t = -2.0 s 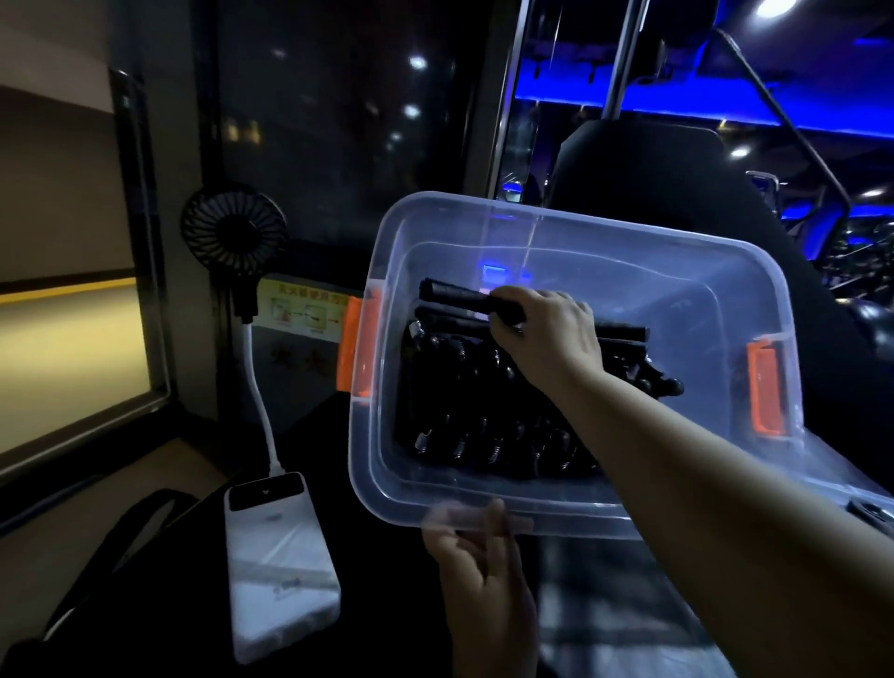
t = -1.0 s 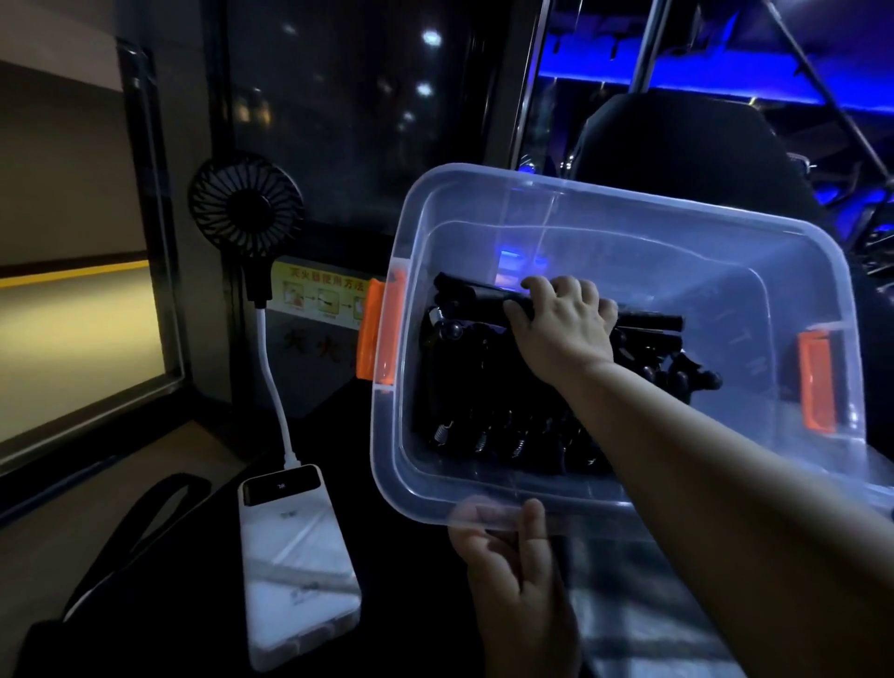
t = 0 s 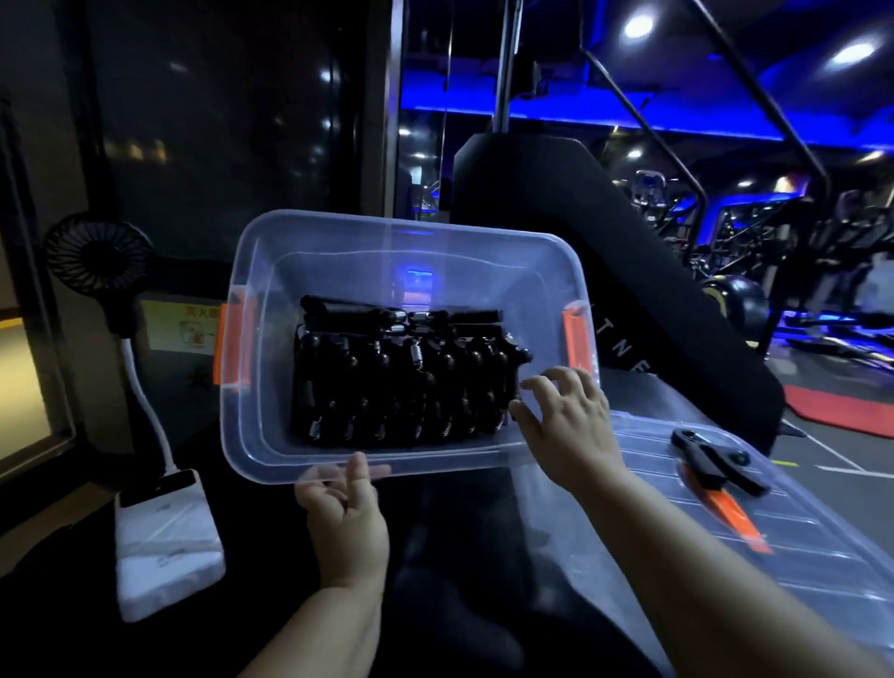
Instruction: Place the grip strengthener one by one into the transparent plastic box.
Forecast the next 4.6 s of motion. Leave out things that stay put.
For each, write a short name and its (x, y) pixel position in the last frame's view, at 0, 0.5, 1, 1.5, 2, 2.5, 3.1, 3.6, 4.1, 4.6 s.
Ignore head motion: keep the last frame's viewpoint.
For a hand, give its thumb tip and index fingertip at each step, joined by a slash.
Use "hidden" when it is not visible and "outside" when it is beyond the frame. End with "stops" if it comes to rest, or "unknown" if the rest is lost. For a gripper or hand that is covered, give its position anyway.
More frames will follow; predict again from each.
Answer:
black grip strengthener: (717, 463) (717, 463) (717, 463) (696, 465) (667, 474) (650, 473) (623, 487) (605, 499) (582, 509) (545, 515)
right hand: (516, 403)/(528, 399) (632, 440)/(648, 418) (660, 471)/(688, 470) (643, 470)/(655, 479) (645, 476)/(662, 463) (636, 488)/(661, 464) (628, 483)/(642, 479) (615, 518)/(624, 483) (611, 543)/(601, 478) (573, 530)/(562, 510)

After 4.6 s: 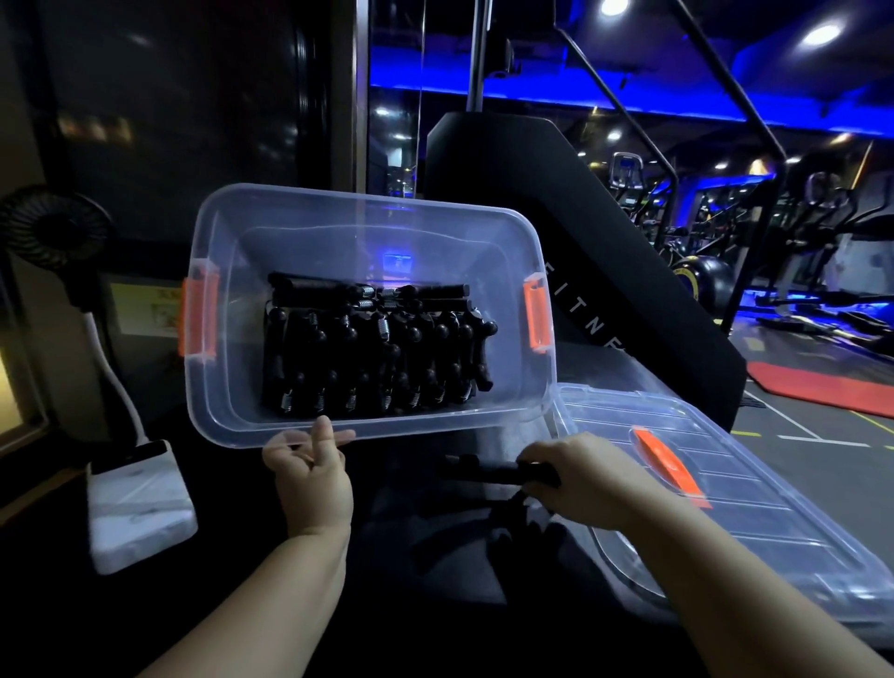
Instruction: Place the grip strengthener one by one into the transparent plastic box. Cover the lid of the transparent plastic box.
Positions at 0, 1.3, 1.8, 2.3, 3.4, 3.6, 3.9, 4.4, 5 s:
transparent plastic box: (372, 316) (377, 318) (375, 319) (382, 322) (383, 322) (383, 326) (395, 322) (429, 326) (433, 316)
black grip strengthener: (506, 475) (405, 280) (397, 279) (404, 286) (439, 305) stops
left hand: (316, 417)/(306, 434) (320, 420)/(310, 432) (338, 418)/(315, 428) (420, 394)/(399, 404) (321, 417)/(310, 428) (321, 419)/(310, 433) (321, 407)/(316, 424) (355, 406)/(336, 426) (307, 289)/(247, 257)
right hand: (526, 483)/(518, 467) (408, 285)/(410, 268) (413, 273)/(419, 269) (416, 272)/(418, 264) (530, 345)/(546, 340) (532, 348)/(543, 348) (546, 348)/(557, 350) (586, 344)/(596, 356) (583, 317)/(592, 340)

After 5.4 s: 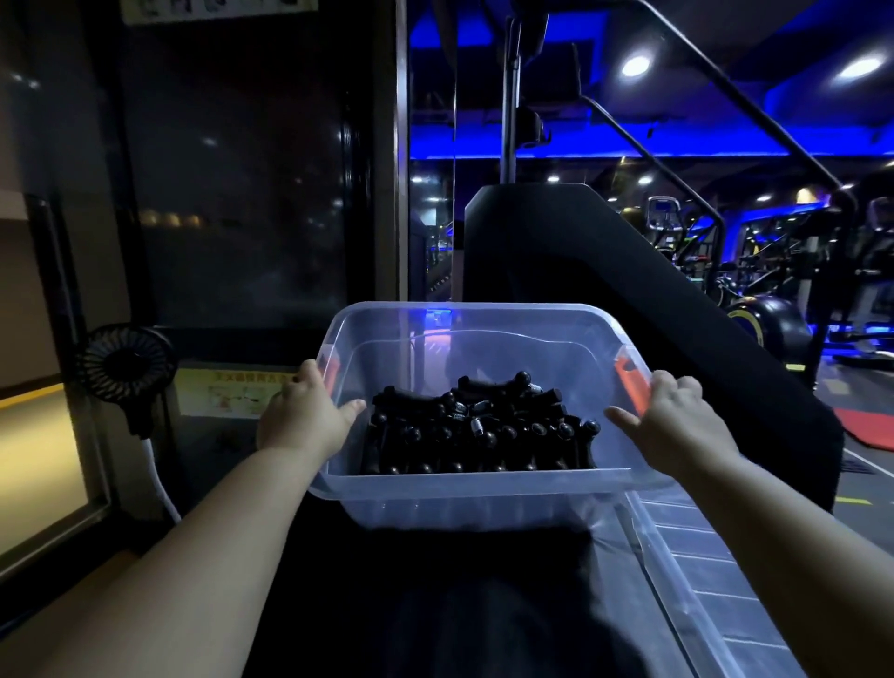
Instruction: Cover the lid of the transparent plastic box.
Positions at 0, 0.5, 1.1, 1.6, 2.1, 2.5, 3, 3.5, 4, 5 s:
transparent plastic box: (482, 417) (473, 423) (472, 415) (476, 398) (470, 379) stops
transparent lid with orange handle: (712, 580) (712, 580) (712, 580) (712, 580) (712, 580) (712, 580) (712, 580) (792, 661) (857, 602) (528, 321)
left hand: (358, 398)/(314, 375) (352, 349)/(343, 376) (360, 353)/(360, 363) (349, 370)/(339, 357) (368, 360)/(328, 355) (565, 388)/(512, 412) (738, 508)/(680, 494) (703, 563)/(637, 568) (762, 473)/(742, 476) (512, 258)/(484, 270)
right hand: (608, 408)/(653, 397) (582, 378)/(620, 398) (575, 380)/(615, 395) (598, 378)/(618, 390) (601, 375)/(617, 391) (641, 403)/(675, 408) (808, 505)/(850, 514) outside outside (651, 304)/(672, 316)

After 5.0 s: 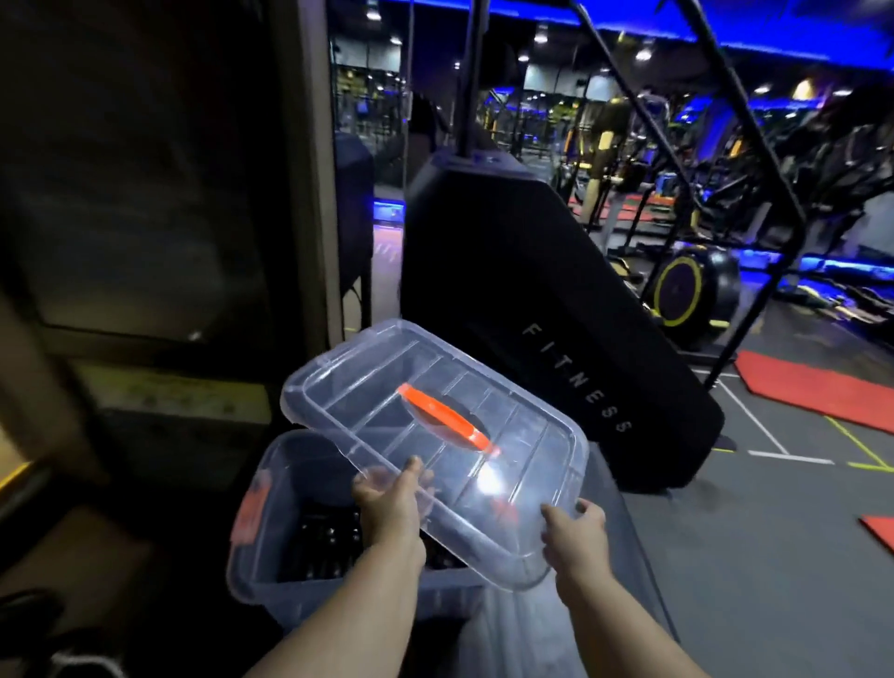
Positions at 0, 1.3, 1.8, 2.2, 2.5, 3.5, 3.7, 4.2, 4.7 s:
transparent plastic box: (349, 538) (349, 538) (349, 538) (349, 538) (349, 538) (383, 528) (381, 528) (384, 533) (467, 537)
transparent lid with orange handle: (444, 431) (377, 496) (379, 494) (382, 494) (380, 494) (380, 494) (378, 494) (385, 499) (469, 504)
left hand: (414, 460)/(386, 464) (262, 567)/(249, 559) (252, 516)/(220, 544) (259, 506)/(242, 522) (254, 507)/(239, 518) (254, 508)/(236, 510) (254, 508)/(239, 512) (256, 514)/(242, 521) (350, 498)/(338, 502)
right hand: (540, 511)/(559, 508) (495, 499)/(504, 483) (491, 498)/(506, 480) (491, 499)/(515, 481) (489, 501)/(508, 497) (492, 498)/(504, 498) (491, 496)/(502, 497) (495, 501)/(506, 498) (579, 524)/(590, 525)

